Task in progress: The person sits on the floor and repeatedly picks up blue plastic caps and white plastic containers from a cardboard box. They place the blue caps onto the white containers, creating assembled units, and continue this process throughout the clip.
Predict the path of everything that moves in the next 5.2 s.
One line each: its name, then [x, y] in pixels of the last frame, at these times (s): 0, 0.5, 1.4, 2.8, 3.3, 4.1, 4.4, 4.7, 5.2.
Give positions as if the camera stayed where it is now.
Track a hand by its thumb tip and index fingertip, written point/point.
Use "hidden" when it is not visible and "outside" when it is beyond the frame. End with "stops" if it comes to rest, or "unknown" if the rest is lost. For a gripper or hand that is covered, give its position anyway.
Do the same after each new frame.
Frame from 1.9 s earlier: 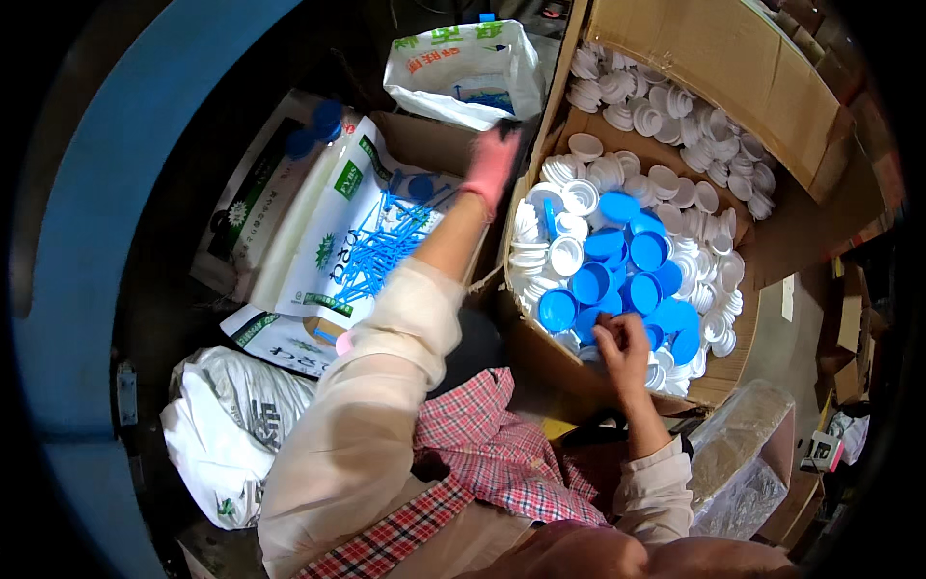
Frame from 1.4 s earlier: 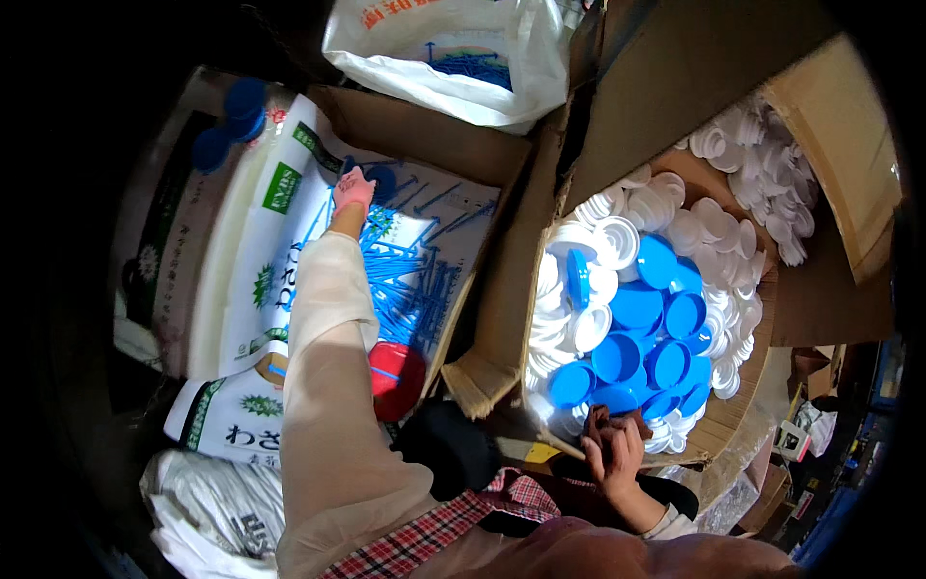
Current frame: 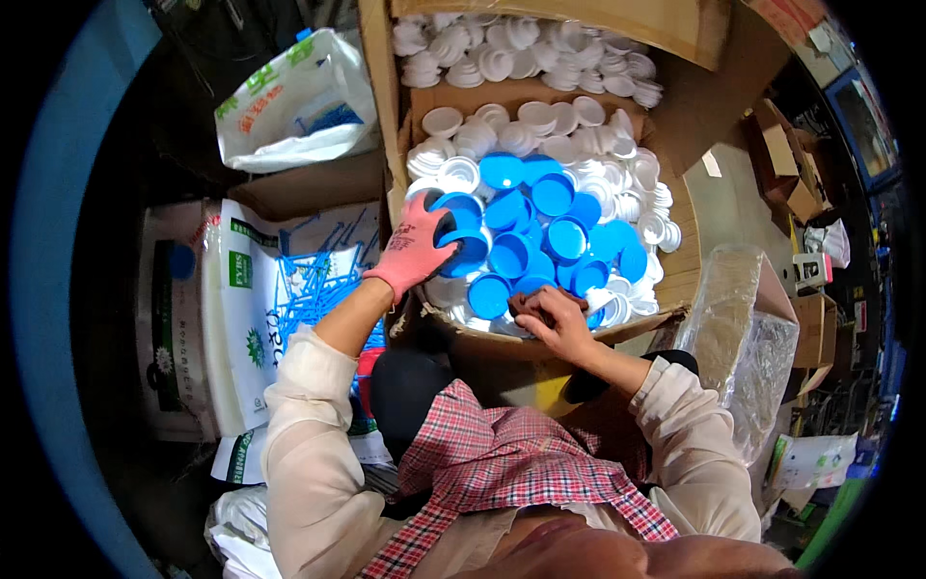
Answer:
brown cloth: [538, 304] [568, 272] [578, 307] [595, 274] [574, 299] [588, 263] [562, 274] [592, 292] [603, 279]
blue plastic cap: [462, 253] [579, 246] [600, 259] hidden hidden hidden hidden hidden hidden
blue plastic cap: [457, 216] hidden hidden [572, 246] [578, 258] [553, 254] [583, 270] [582, 257] [581, 221]
left hand: [453, 243]/[442, 202] [553, 213]/[587, 219] [583, 243]/[572, 207] [563, 220]/[568, 216] [565, 225]/[559, 201] [550, 244]/[556, 224] [549, 219]/[590, 238] [576, 239]/[578, 221] [560, 216]/[532, 178]
right hand: [525, 320]/[535, 311] [565, 298]/[566, 289] [609, 243]/[592, 228] [605, 238]/[603, 223] [577, 258]/[572, 231] [584, 273]/[587, 261] [558, 292]/[556, 278] [612, 239]/[606, 225] [618, 223]/[623, 232]

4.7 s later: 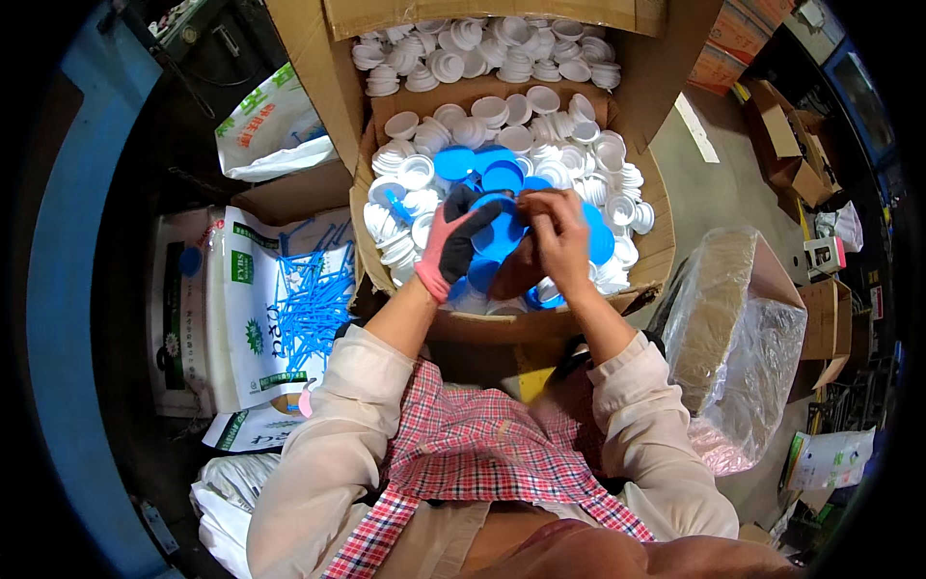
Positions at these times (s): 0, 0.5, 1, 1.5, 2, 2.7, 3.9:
brown cloth: [521, 263] [545, 254] [493, 290] [486, 287] [458, 279] [527, 242] [502, 291]
blue plastic cap: [496, 227] [510, 196] hidden hidden hidden hidden hidden
blue plastic cap: [190, 261] [190, 261] [190, 261] [196, 262] [459, 228] [531, 224] hidden
left hand: [493, 211]/[498, 196] [491, 194]/[463, 163] [223, 235]/[209, 234] [198, 261]/[188, 261] [471, 224]/[466, 178] [489, 185]/[550, 205] [349, 230]/[329, 219]
right hand: [537, 209]/[529, 196] [552, 196]/[561, 204] [477, 299]/[474, 278] [477, 301]/[473, 281] [489, 214]/[479, 201] [508, 266]/[501, 258] [498, 304]/[493, 292]

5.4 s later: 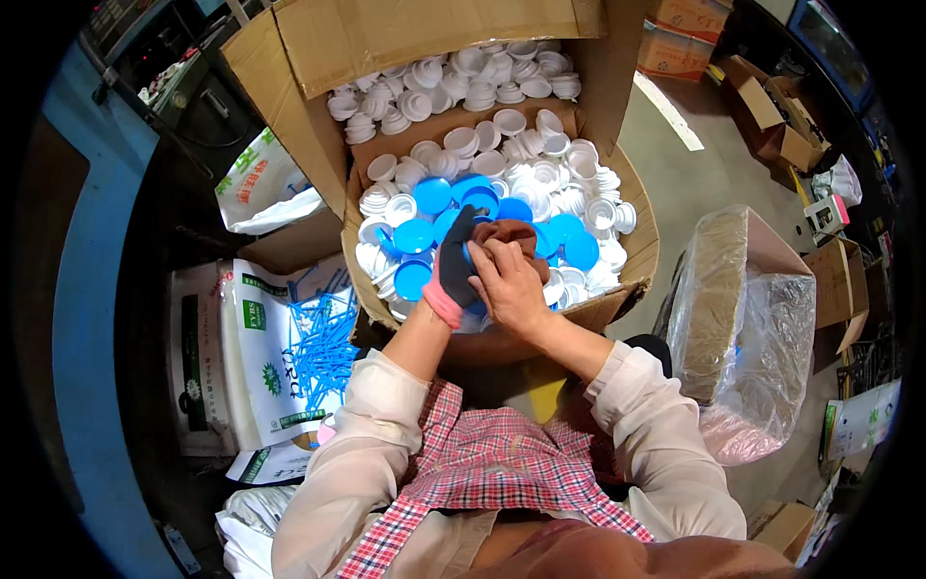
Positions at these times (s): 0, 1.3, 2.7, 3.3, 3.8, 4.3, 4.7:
brown cloth: [512, 240] [513, 307] [528, 283] [578, 261] [610, 240] stops
plastic-lined cardboard box: [741, 330] [741, 330] [741, 330] [741, 330] [748, 323] [742, 332] [718, 295]
blue plastic cap: [477, 246] [508, 261] [483, 259] [432, 226] [416, 210] [444, 209] [479, 214]
left hand: [455, 220]/[494, 212] [480, 230]/[476, 208] [478, 244]/[483, 232] [415, 220]/[426, 206] [396, 210]/[419, 190] [473, 240]/[457, 201] [439, 194]/[477, 183]
right hand: [476, 281]/[474, 245] [506, 260]/[500, 228] [520, 220]/[519, 205] [586, 197]/[591, 191] [707, 250]/[738, 229] [689, 327]/[693, 318] [662, 329]/[670, 320]

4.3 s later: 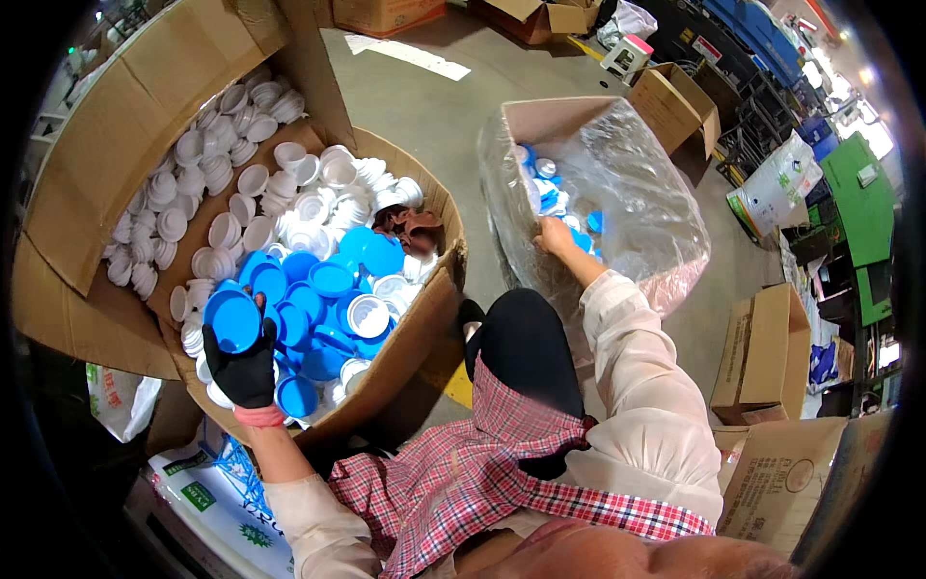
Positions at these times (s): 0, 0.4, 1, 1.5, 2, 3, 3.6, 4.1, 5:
plastic-lined cardboard box: [596, 210] [548, 197] [527, 194] stops
blue plastic cap: [231, 320] [260, 303] [278, 310] [281, 323] [291, 313] [281, 316] [297, 311] [292, 314] [319, 284]
white plastic container: hidden hidden [337, 210] [321, 282] [332, 266] [330, 289] [307, 318] [306, 316] [321, 290]
left hand: [274, 328]/[237, 303] [216, 313]/[241, 275] [232, 307]/[267, 270] [230, 325]/[265, 280] [241, 313]/[279, 272] [285, 323]/[283, 281] [318, 324]/[284, 289] [307, 327]/[292, 279] [295, 304]/[320, 287]
right hand: [541, 239]/[540, 229] [513, 263]/[515, 249] [355, 203]/[359, 194] [347, 280]/[310, 245] [356, 268]/[339, 222] [355, 307]/[306, 262] [337, 335]/[290, 303] [338, 334]/[294, 303] [341, 268]/[327, 261]

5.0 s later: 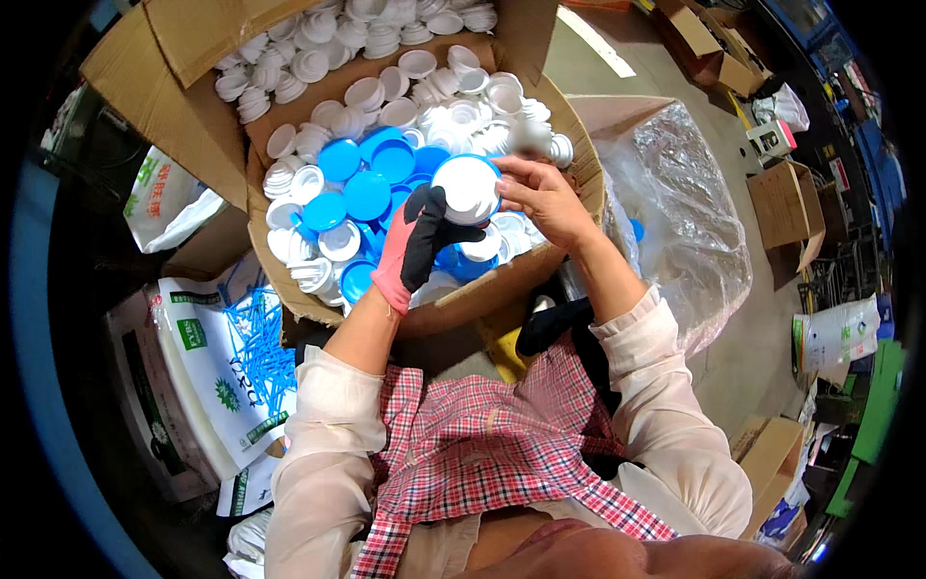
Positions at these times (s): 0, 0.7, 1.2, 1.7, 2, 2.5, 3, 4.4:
blue plastic cap: [467, 184] [505, 179] hidden hidden hidden hidden hidden hidden
white plastic container: [466, 191] [500, 188] hidden hidden hidden hidden hidden hidden
blue plastic cap: hidden hidden [423, 214] [404, 210] [400, 218] [393, 206] [430, 183] [441, 231]
white plastic container: [480, 243] [480, 243] [480, 243] [469, 244] [426, 196] [474, 222] [451, 257] [438, 232]
left hand: [439, 189]/[464, 188] [450, 206]/[459, 185] [434, 251]/[448, 222] [391, 210]/[405, 176] [380, 209]/[414, 176] [377, 203]/[399, 167] [440, 201]/[414, 150] [426, 191]/[465, 179]
right hand: [498, 181]/[481, 168] [531, 182]/[529, 166] [635, 234]/[633, 228] [481, 230]/[484, 223] [453, 225]/[479, 204] [501, 263]/[475, 216] [467, 291]/[440, 239] [486, 256]/[439, 221]

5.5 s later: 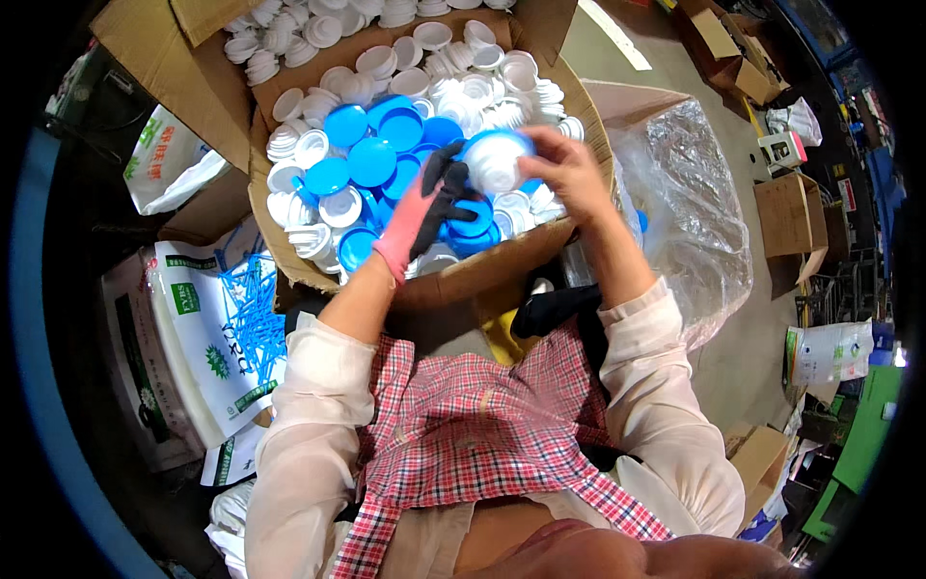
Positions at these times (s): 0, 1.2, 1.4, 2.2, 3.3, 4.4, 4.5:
blue plastic cap: [467, 214] [425, 179] [421, 171] [437, 172] [440, 196] [480, 171] [480, 176]
white plastic container: hidden [522, 202] [506, 158] [493, 198] [453, 193] [487, 181] [485, 186]
left hand: [468, 173]/[464, 149] [402, 158]/[424, 150] [387, 146]/[438, 143] [387, 138]/[432, 142] [413, 142]/[475, 155] [474, 204]/[456, 161] [477, 207]/[456, 163]
right hand: [520, 161]/[512, 138] [518, 196]/[521, 184] [523, 159]/[534, 151] [501, 228]/[470, 206] [481, 226]/[448, 177] [512, 122]/[504, 150] [508, 130]/[499, 154]

